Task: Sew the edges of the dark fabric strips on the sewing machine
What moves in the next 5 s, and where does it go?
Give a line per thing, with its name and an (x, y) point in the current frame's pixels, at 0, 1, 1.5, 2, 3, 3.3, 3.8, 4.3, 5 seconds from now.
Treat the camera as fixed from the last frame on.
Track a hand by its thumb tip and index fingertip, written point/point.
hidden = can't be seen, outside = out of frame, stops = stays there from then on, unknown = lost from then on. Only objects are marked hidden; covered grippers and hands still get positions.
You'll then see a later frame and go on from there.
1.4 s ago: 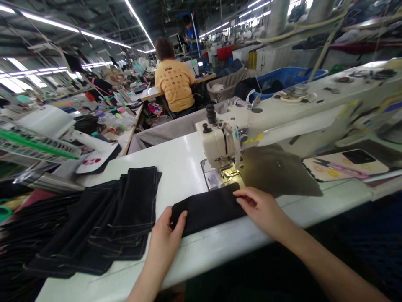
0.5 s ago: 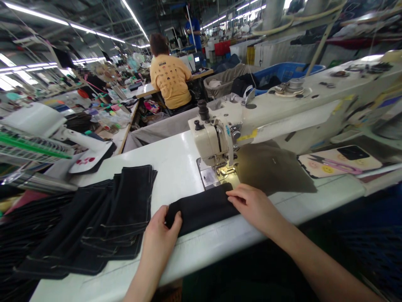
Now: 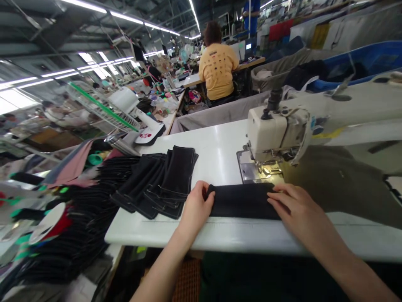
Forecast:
black folded fabric strip: (242, 200) (244, 169) (246, 168) (246, 163) (231, 159) (228, 184) (228, 180) (230, 179) (228, 161)
left hand: (212, 193)/(209, 193) (248, 162)/(249, 155) (251, 161)/(253, 152) (260, 191)/(265, 186) (248, 171)/(257, 169) (256, 182)/(263, 182) (259, 182)/(265, 180) (258, 194)/(265, 188) (252, 169)/(259, 165)
right hand: (272, 198)/(268, 196) (265, 199)/(261, 190) (266, 197)/(262, 187) (267, 196)/(261, 186) (263, 187)/(261, 177) (262, 191)/(262, 186) (264, 191)/(262, 184) (265, 191)/(264, 186) (261, 184)/(261, 176)

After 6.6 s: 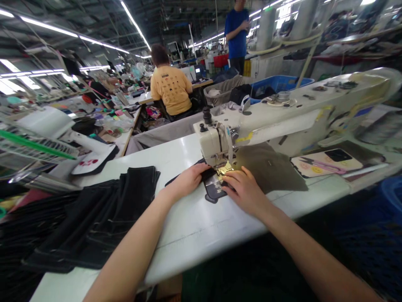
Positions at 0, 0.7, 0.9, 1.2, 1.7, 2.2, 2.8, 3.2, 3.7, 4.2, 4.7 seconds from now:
black folded fabric strip: (190, 174) (205, 200) (206, 201) (193, 200) (192, 191) (192, 191) (195, 189) (192, 180) (186, 178) (222, 217) (226, 218)
left hand: (201, 175)/(214, 170) (191, 191)/(183, 193) (201, 193)/(200, 192) (219, 195)/(225, 185) (216, 191)/(223, 179) (217, 190)/(222, 178) (219, 208)/(227, 198) (215, 194)/(223, 188) (207, 178)/(215, 174) (219, 187)/(222, 182) (223, 195)/(221, 183)
right hand: (225, 186)/(221, 181) (244, 211)/(228, 211) (244, 212)/(229, 212) (239, 204)/(224, 204) (234, 198)/(223, 197) (234, 196)/(222, 195) (236, 201)/(222, 197) (230, 189)/(219, 186) (227, 186)/(220, 184) (226, 195)/(221, 190) (228, 194)/(222, 192)

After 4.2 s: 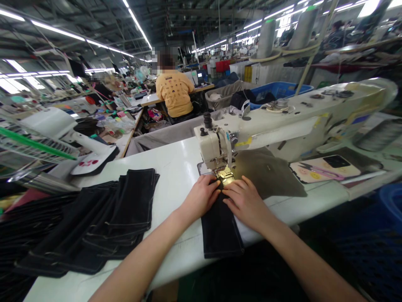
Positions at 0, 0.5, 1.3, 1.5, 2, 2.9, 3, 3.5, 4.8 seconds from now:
black folded fabric strip: (220, 221) (224, 222) (216, 201) (215, 199) (203, 201) (133, 200) stops
black fabric piece with olive backing: (266, 173) (266, 173) (266, 173) (266, 173) (263, 174) (262, 180) (265, 182) (259, 191) (235, 254)
left hand: (218, 191)/(221, 186) (221, 199)/(220, 187) (216, 184)/(214, 177) (218, 190)/(214, 175) (196, 198)/(187, 199) (244, 184)/(251, 170) (249, 185)/(254, 165) (222, 228)/(227, 229) (198, 238)/(193, 234)
right hand: (224, 199)/(220, 194) (226, 199)/(220, 196) (223, 191)/(220, 191) (231, 191)/(228, 190) (248, 191)/(256, 197) (281, 177)/(280, 183) (284, 179)/(283, 184) (273, 177)/(267, 175) unknown

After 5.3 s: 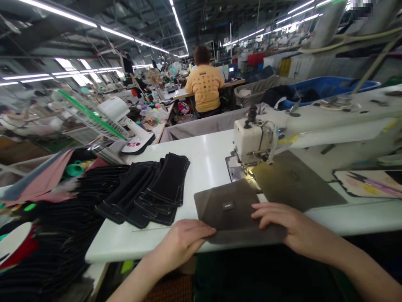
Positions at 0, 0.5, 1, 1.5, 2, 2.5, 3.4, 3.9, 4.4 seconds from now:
black fabric piece with olive backing: (236, 213) (227, 195) (228, 193) (229, 194) (228, 196) (226, 198) (234, 173) (235, 172) (236, 170)
left hand: (206, 232)/(216, 230) (205, 191)/(206, 195) (206, 190)/(203, 195) (207, 190)/(204, 195) (201, 191)/(197, 197) (199, 194)/(196, 199) (237, 168)/(238, 160) (239, 165)/(241, 156) (237, 166)/(238, 162)
right hand: (277, 227)/(263, 231) (252, 189)/(257, 179) (256, 194)/(247, 192) (256, 194)/(248, 192) (250, 193)/(250, 196) (250, 194)/(251, 196) (250, 198)/(247, 191) (250, 194)/(248, 188) (251, 193)/(248, 187)

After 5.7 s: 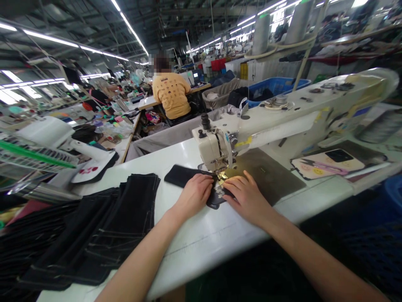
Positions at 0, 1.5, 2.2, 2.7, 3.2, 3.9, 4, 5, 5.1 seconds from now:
black fabric piece with olive backing: (190, 179) (191, 184) (186, 181) (204, 204) (192, 205) (193, 197) (193, 198) (192, 185) (192, 182)
left hand: (211, 188)/(217, 183) (215, 190)/(222, 186) (208, 183)/(218, 179) (193, 192)/(188, 193) (218, 205)/(226, 194) (218, 195)/(225, 185) (218, 194)/(225, 185) (216, 196)/(223, 192) (215, 192)/(222, 189)
right hand: (224, 196)/(221, 188) (223, 192)/(222, 186) (224, 197)/(223, 191) (237, 204)/(226, 199) (238, 211)/(225, 213) (236, 199)/(224, 199) (236, 199)/(224, 200) (233, 194)/(220, 192) (231, 191)/(220, 190)

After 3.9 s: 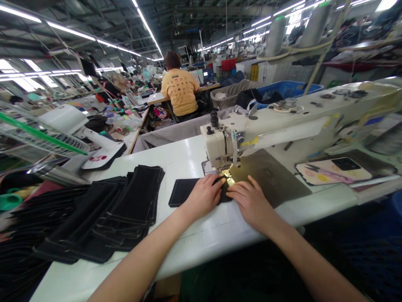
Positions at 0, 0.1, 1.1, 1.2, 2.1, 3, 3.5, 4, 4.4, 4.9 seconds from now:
black fabric piece with olive backing: (195, 191) (195, 191) (195, 179) (195, 176) (226, 221) (220, 202) (219, 197) (205, 205) (130, 210) (138, 195)
olive fabric piece: (269, 177) (269, 177) (269, 177) (269, 177) (269, 177) (269, 177) (269, 177) (271, 182) (259, 198) (216, 212)
left hand: (219, 191)/(227, 182) (219, 191)/(227, 182) (218, 192)/(225, 189) (216, 188)/(224, 186) (224, 191)/(226, 186) (221, 184)/(221, 175) (223, 189)/(219, 172) (203, 195)/(192, 190) (153, 186)/(146, 179) (221, 247)/(224, 235)
right hand: (237, 197)/(225, 196) (237, 197)/(225, 196) (234, 191)/(222, 189) (232, 189)/(221, 187) (230, 197)/(224, 192) (226, 188)/(223, 184) (230, 189)/(227, 186) (250, 193)/(257, 194) (240, 210)/(246, 217) (241, 276)/(225, 230)

